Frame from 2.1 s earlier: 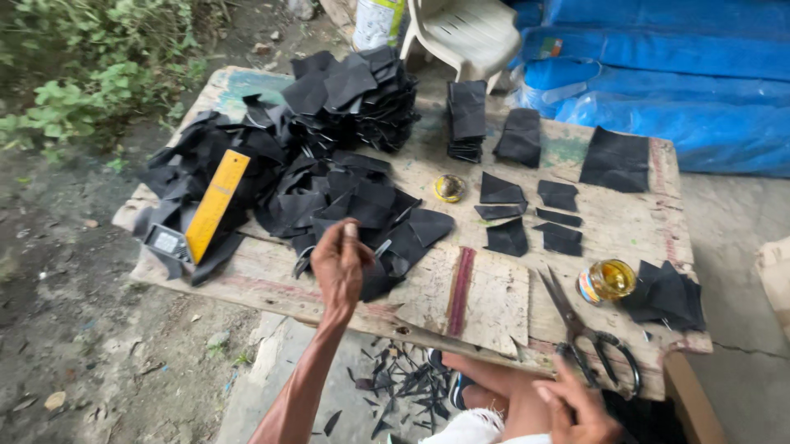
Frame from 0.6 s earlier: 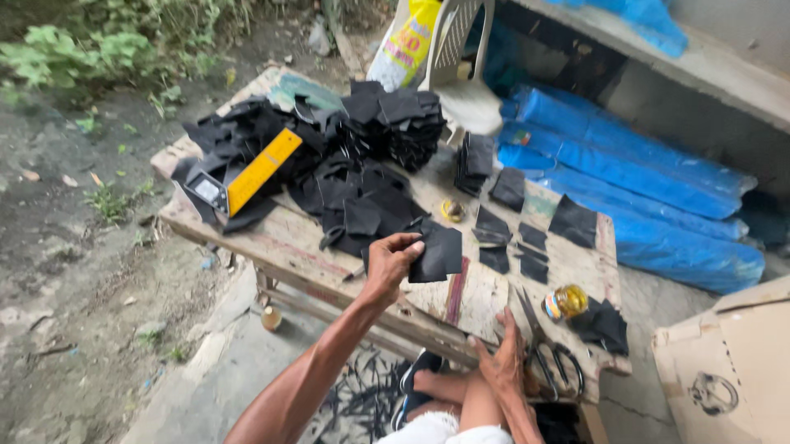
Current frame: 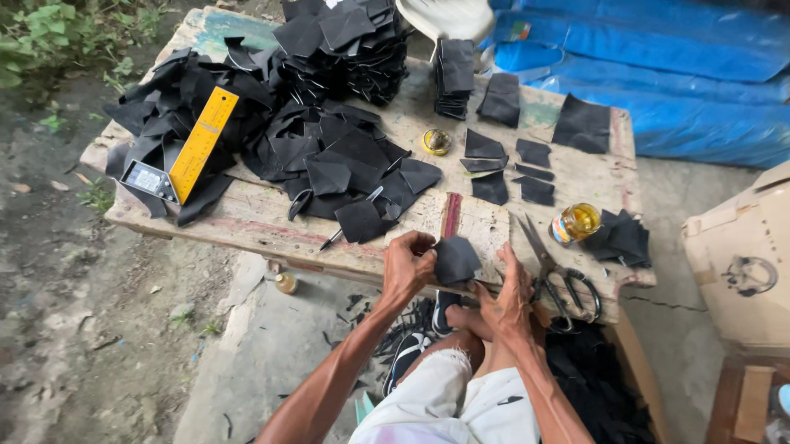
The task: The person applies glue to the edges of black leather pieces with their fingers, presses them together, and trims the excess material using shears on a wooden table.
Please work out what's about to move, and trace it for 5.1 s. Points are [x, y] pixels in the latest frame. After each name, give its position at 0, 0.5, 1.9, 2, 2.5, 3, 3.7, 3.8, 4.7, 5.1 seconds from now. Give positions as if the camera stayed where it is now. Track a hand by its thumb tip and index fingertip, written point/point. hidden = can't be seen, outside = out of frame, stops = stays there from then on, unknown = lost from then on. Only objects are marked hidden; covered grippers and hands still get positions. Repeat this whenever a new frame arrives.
notched black leather piece: [457, 259] [457, 251] [449, 254] [452, 252] [450, 251] [449, 250] [443, 270] [442, 271] [448, 249] [449, 249]
small pointed black leather piece: [327, 175] [327, 175] [327, 175] [327, 175] [327, 175] [327, 175] [327, 175] [340, 180] [328, 183] [390, 182]
left hand: [431, 250]/[431, 239] [439, 250]/[440, 245] [433, 266]/[434, 248] [434, 267]/[434, 243] [432, 266]/[425, 236] [431, 268]/[433, 249] [340, 174]/[330, 147] [345, 175]/[329, 135] [338, 194]/[317, 164] [390, 170]/[391, 161]
right hand: [476, 287]/[508, 243] [482, 284]/[518, 243] [465, 279]/[488, 240] [463, 279]/[486, 241] [463, 277]/[485, 241] [449, 267]/[466, 232] [441, 287]/[462, 252] [440, 289]/[461, 254] [444, 267]/[460, 238] [445, 275]/[458, 243]

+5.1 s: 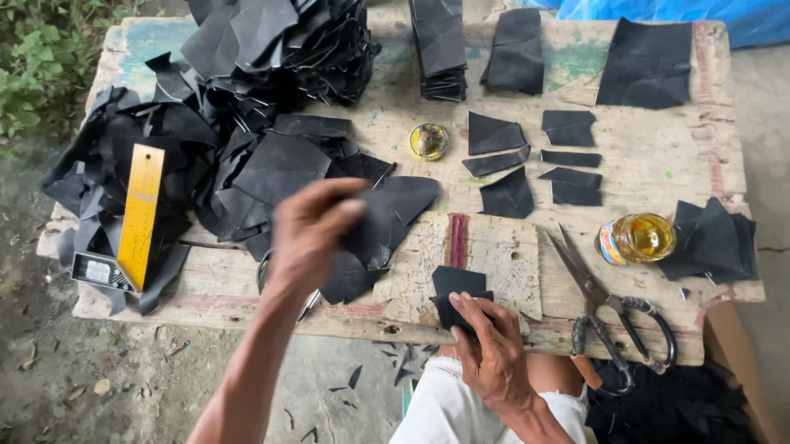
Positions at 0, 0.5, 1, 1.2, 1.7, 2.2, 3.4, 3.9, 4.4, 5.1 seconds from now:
small pointed black leather piece: [360, 222] [463, 252] stops
left hand: [354, 210]/[356, 190] [464, 246]/[485, 222] [463, 236]/[480, 224] [459, 232]/[476, 227] [444, 228]/[457, 231] [453, 232]/[470, 230] [384, 356]/[390, 342] [419, 369]/[420, 355] [441, 273]/[439, 256] [449, 239]/[463, 221]
right hand: [455, 328]/[464, 293] [450, 329]/[459, 295] [451, 328]/[463, 297] [457, 330]/[466, 299] [463, 339]/[473, 306] [466, 337]/[485, 303] [614, 398]/[620, 389] [591, 399]/[602, 400] [580, 399]/[590, 384] [456, 323]/[451, 290]

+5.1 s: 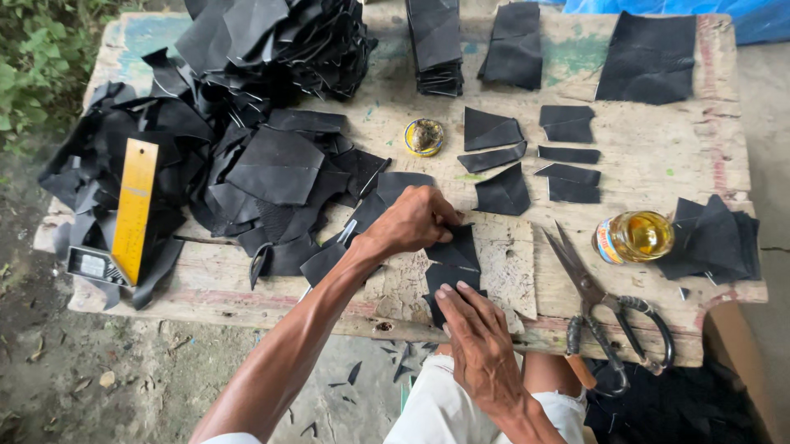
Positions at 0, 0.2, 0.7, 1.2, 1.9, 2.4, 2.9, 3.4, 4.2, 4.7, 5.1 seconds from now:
large metal shears: [594, 295] [594, 295] [594, 295] [594, 295] [591, 294] [599, 284] [639, 316] [609, 383] [505, 385] [504, 396] [509, 389]
notched black leather piece: [449, 287] [446, 288] [450, 299] [464, 309] [413, 404] outside [313, 440] stops
small pointed black leather piece: [456, 249] [455, 254] [449, 248] [456, 236] [456, 236] [456, 236] [456, 236] [462, 236] [455, 326] [457, 330] [461, 332]
left hand: [445, 240]/[458, 220] [445, 242]/[456, 226] [419, 244]/[420, 226] [457, 303]/[434, 276] [443, 338]/[446, 307] [441, 339]/[444, 304] [431, 255]/[418, 226] [453, 249]/[429, 226] [460, 369]/[457, 323] [463, 371]/[460, 321] [466, 374]/[462, 324]
right hand: [452, 327]/[446, 294] [446, 328]/[446, 290] [602, 338]/[608, 328] [620, 357]/[660, 303] [606, 357]/[634, 301] [615, 344]/[643, 290] [644, 410]/[627, 356] [613, 425]/[576, 438] [480, 423]/[489, 395] [473, 425]/[490, 423] [486, 416]/[492, 417]

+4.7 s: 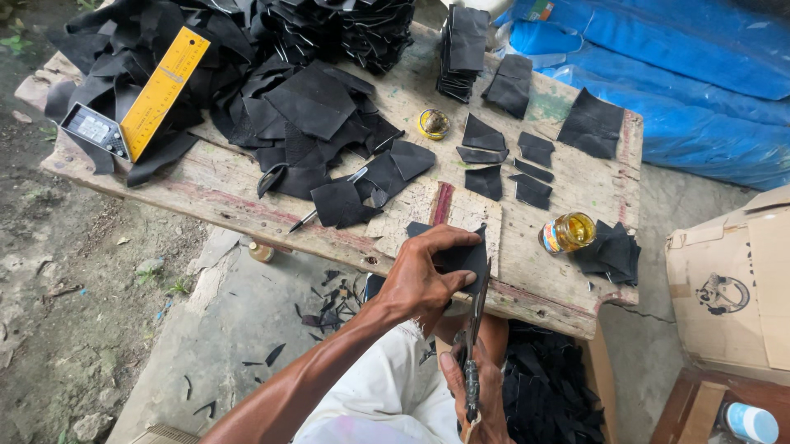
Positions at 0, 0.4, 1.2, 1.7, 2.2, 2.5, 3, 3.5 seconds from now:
large metal shears: [470, 335] [470, 337] [467, 344] [476, 341] [475, 348] [473, 345] [467, 349] [468, 353]
small pointed black leather piece: [464, 258] [464, 262] [463, 269] [473, 284] [475, 293] [471, 294] [464, 275] [466, 275]
left hand: [471, 279]/[479, 239] [471, 284]/[477, 245] [470, 290]/[477, 250] [477, 308]/[485, 265] [480, 315]/[488, 271] [475, 307]/[483, 276] [470, 292]/[479, 252] [469, 295]/[479, 254]
right hand: [445, 353]/[452, 361] [450, 355]/[450, 362] [448, 361]/[448, 375] [456, 351]/[453, 358] [456, 361]/[454, 350] [451, 360]/[450, 358] [442, 372]/[449, 364] [441, 367]/[449, 372]

